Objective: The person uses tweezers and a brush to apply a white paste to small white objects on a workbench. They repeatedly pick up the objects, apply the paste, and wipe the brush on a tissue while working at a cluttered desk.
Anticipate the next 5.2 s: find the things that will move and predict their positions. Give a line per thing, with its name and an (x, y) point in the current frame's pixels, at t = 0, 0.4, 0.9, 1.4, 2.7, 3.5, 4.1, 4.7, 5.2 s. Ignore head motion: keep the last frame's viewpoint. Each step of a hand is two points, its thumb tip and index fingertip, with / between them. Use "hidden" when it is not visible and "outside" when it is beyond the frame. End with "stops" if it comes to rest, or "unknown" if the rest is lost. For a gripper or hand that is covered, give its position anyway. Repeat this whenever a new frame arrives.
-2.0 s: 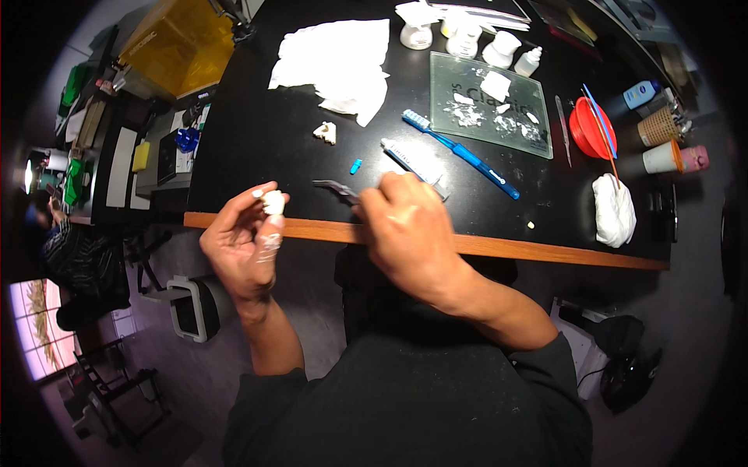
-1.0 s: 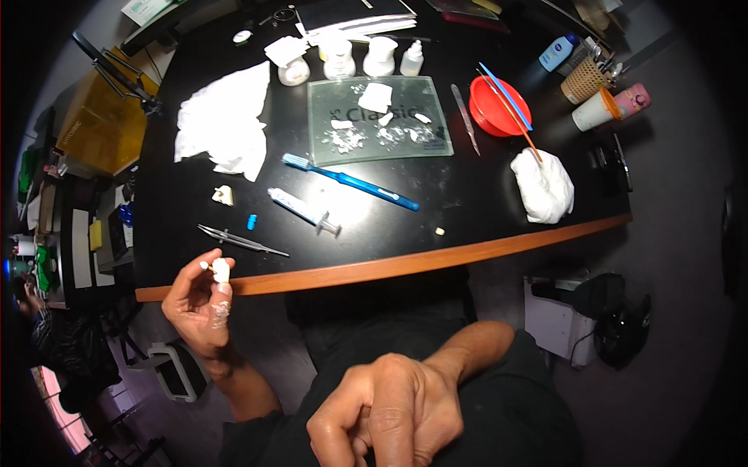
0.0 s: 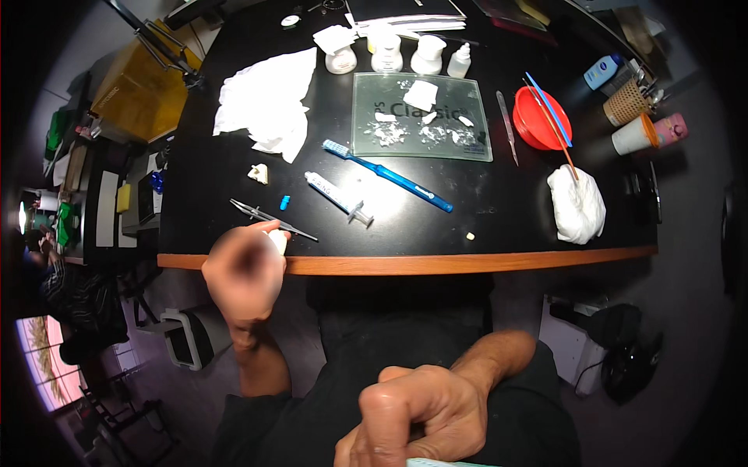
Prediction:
small white dental model with crown: (277, 241) (269, 240) (275, 229) (289, 220) (375, 124) (358, 130) (370, 134) (381, 134) (385, 140)
orange-handled brush: (556, 130) (556, 130) (556, 130) (556, 130) (543, 109) (481, 93) (470, 124) (462, 164) (451, 185)
left hand: (277, 258)/(273, 222) (273, 257)/(269, 220) (277, 242)/(271, 206) (290, 237)/(289, 202) (370, 146)/(382, 116) (333, 139)/(377, 117) (370, 145)/(367, 128) (384, 156)/(379, 121) (385, 168)/(384, 123)
right hand: outside/(382, 466) (414, 465)/(364, 464) (419, 459)/(375, 451) (478, 459)/outside (546, 118)/(556, 119) (478, 94)/(486, 66) (464, 104)/(456, 100) (429, 151)/(436, 130) (415, 168)/(415, 152)

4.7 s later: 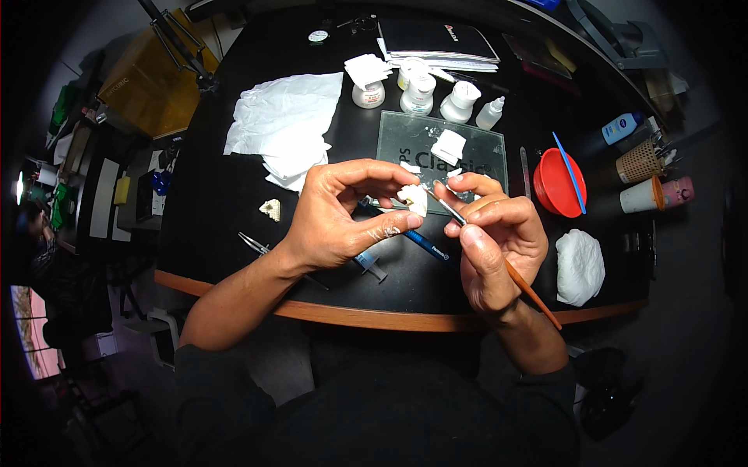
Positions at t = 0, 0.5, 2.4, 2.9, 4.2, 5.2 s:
small white dental model with crown: (414, 200) (417, 206) (417, 212) (416, 212) (394, 210) (406, 218)
orange-handled brush: (496, 257) (481, 275) hidden (477, 284) (629, 246) (569, 272)
left hand: (414, 225)/(414, 184) (413, 236)/(418, 188) (407, 239)/(416, 192) (407, 240)/(415, 193) (387, 231)/(399, 196) (405, 238)/(408, 212)
right hand: (465, 235)/(476, 216) (446, 247)/(452, 238) unknown

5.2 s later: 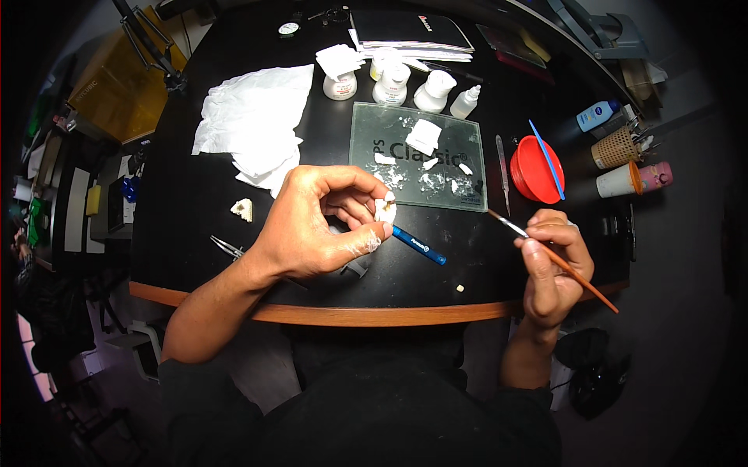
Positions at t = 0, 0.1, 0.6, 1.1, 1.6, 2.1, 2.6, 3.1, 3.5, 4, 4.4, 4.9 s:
small white dental model with crown: (385, 211) (383, 212) (388, 210) (385, 207) (385, 211) (387, 214) (385, 214) (391, 205) (382, 193) (386, 199) stops
orange-handled brush: (553, 258) (537, 255) (505, 233) (474, 273) (484, 199) (484, 201) (484, 202) (471, 245) (432, 309) (459, 255) (455, 262) (456, 263)
left hand: (384, 232)/(386, 205) (386, 233)/(382, 207) (398, 231)/(380, 208) (399, 223)/(371, 209) (403, 229)/(369, 215) (400, 232)/(370, 216) (399, 231)/(368, 218) (398, 218)/(367, 215) (391, 209)/(360, 205) (390, 214)/(365, 210) stops
right hand: (526, 245)/(531, 233) (506, 245)/(513, 234) (474, 219)/(471, 204) (432, 257)/(439, 250) (457, 189)/(452, 186) (453, 187)/(448, 189) (452, 189)/(448, 190) (432, 219)/(448, 210) (396, 272)/(397, 270) (416, 221)/(432, 220) (408, 223)/(427, 224) (408, 224)/(425, 226)

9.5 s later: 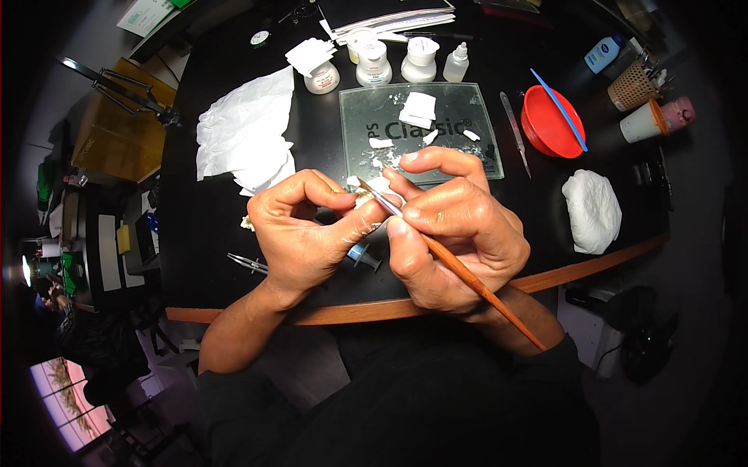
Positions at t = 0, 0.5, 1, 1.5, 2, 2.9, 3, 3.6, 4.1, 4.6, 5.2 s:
small white dental model with crown: (368, 194) (370, 193) (370, 193) (369, 193) (371, 195) (373, 200) (373, 200) (375, 192) (387, 194) (342, 152) (331, 147)
orange-handled brush: (451, 262) (453, 260) (453, 259) (453, 260) (454, 261) (456, 271) (456, 270) (464, 264) (493, 259) (506, 199) (470, 194)
left hand: (382, 206)/(350, 208) (383, 204)/(350, 209) (383, 205)/(351, 208) (383, 205)/(351, 208) (385, 205)/(351, 211) (383, 213)/(350, 217) (383, 213)/(349, 217) (386, 210)/(352, 208) (395, 212)/(367, 197) (355, 170)/(337, 144) (330, 172)/(330, 138)
right hand: (399, 220)/(414, 213) (392, 221)/(410, 215) (393, 222)/(410, 214) (404, 220)/(418, 218) (404, 220)/(418, 218) (410, 231)/(422, 232) (407, 231)/(421, 230) (417, 227)/(433, 224) (452, 232)/(463, 223) (457, 177)/(465, 175) (421, 178)/(424, 175)

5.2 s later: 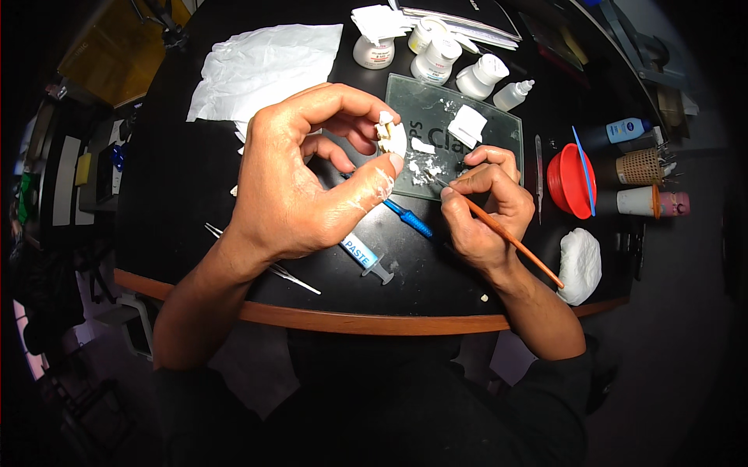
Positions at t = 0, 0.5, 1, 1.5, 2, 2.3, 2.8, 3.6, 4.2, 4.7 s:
small white dental model with crown: (392, 137) (393, 144) (396, 149) (417, 185) (427, 223) (426, 225) stops
orange-handled brush: (496, 226) (494, 221) (489, 218) (525, 255) (499, 287) (496, 288) (494, 291) stops
left hand: (382, 164)/(390, 124) (375, 175)/(392, 130) (378, 176)/(400, 133) (387, 208)/(426, 168) (404, 239)/(440, 205) (394, 239)/(437, 210) (392, 240)/(438, 214) stops
right hand: (450, 195)/(456, 193) (446, 194)/(451, 192) (443, 191)/(449, 187) (494, 220)/(508, 214) (462, 260)/(479, 252) (460, 256)/(474, 254) (459, 256)/(471, 257) (458, 256)/(468, 258) (458, 259)/(469, 261) (461, 262)/(472, 263)

